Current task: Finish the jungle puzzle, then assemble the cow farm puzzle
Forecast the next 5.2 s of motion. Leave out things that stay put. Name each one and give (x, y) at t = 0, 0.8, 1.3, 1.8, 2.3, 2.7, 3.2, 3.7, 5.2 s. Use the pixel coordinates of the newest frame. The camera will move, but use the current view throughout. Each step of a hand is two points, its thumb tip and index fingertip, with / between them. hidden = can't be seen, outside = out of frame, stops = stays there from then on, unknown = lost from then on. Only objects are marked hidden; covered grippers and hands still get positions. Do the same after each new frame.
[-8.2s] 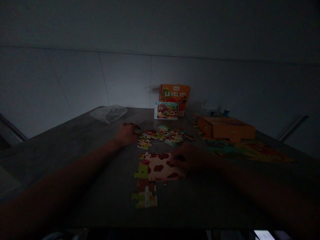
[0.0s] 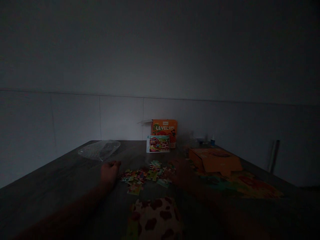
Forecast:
puzzle piece with two white fence posts: hidden hidden hidden hidden hidden (157, 191) (155, 201) (159, 218) outside
left hand: (121, 163)/(117, 170) (146, 185)/(151, 173) (150, 185)/(155, 177) (147, 180)/(151, 181) (149, 181)/(152, 180) (154, 185)/(159, 184) (151, 191)/(153, 195) (145, 206)/(156, 196) outside/(170, 222)

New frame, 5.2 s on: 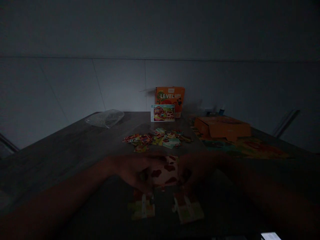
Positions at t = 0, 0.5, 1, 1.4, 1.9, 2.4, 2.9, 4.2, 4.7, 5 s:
puzzle piece with two white fence posts: (188, 207) (185, 201) (184, 196) (184, 195) (185, 196) (186, 195) (185, 196) stops
left hand: (150, 203)/(173, 171) (161, 198)/(180, 199) (158, 195)/(180, 197) (158, 195)/(179, 196) (156, 195)/(181, 200) (156, 196)/(180, 200) (158, 197)/(172, 202) (154, 192)/(169, 201) (153, 191)/(167, 201) (152, 192)/(166, 202)
right hand: (187, 198)/(192, 191) (184, 193)/(188, 188) (183, 188)/(190, 181) (183, 187)/(189, 179) (181, 187)/(189, 182) (182, 186)/(190, 180) (187, 191)/(191, 181) (175, 156)/(170, 152) unknown

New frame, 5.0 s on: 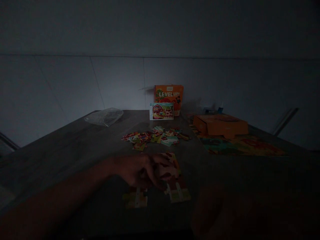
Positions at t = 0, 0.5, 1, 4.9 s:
left hand: (150, 187)/(163, 197) (154, 154)/(160, 149) (152, 153)/(161, 142) unknown

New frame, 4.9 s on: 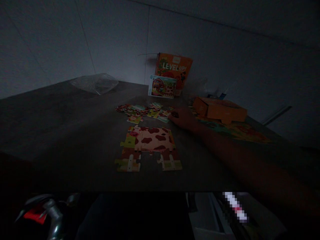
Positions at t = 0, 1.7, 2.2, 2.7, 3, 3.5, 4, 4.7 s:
pale green puzzle piece with white fence: hidden hidden hidden (168, 109) (151, 123) (149, 124) (142, 133) (158, 133)
right hand: (169, 116)/(171, 116) (169, 116)/(171, 115) (169, 116)/(170, 114) (171, 110)/(172, 100) (157, 124)/(155, 117) (159, 120)/(152, 119) (155, 133)/(152, 133) (156, 124)/(153, 127)

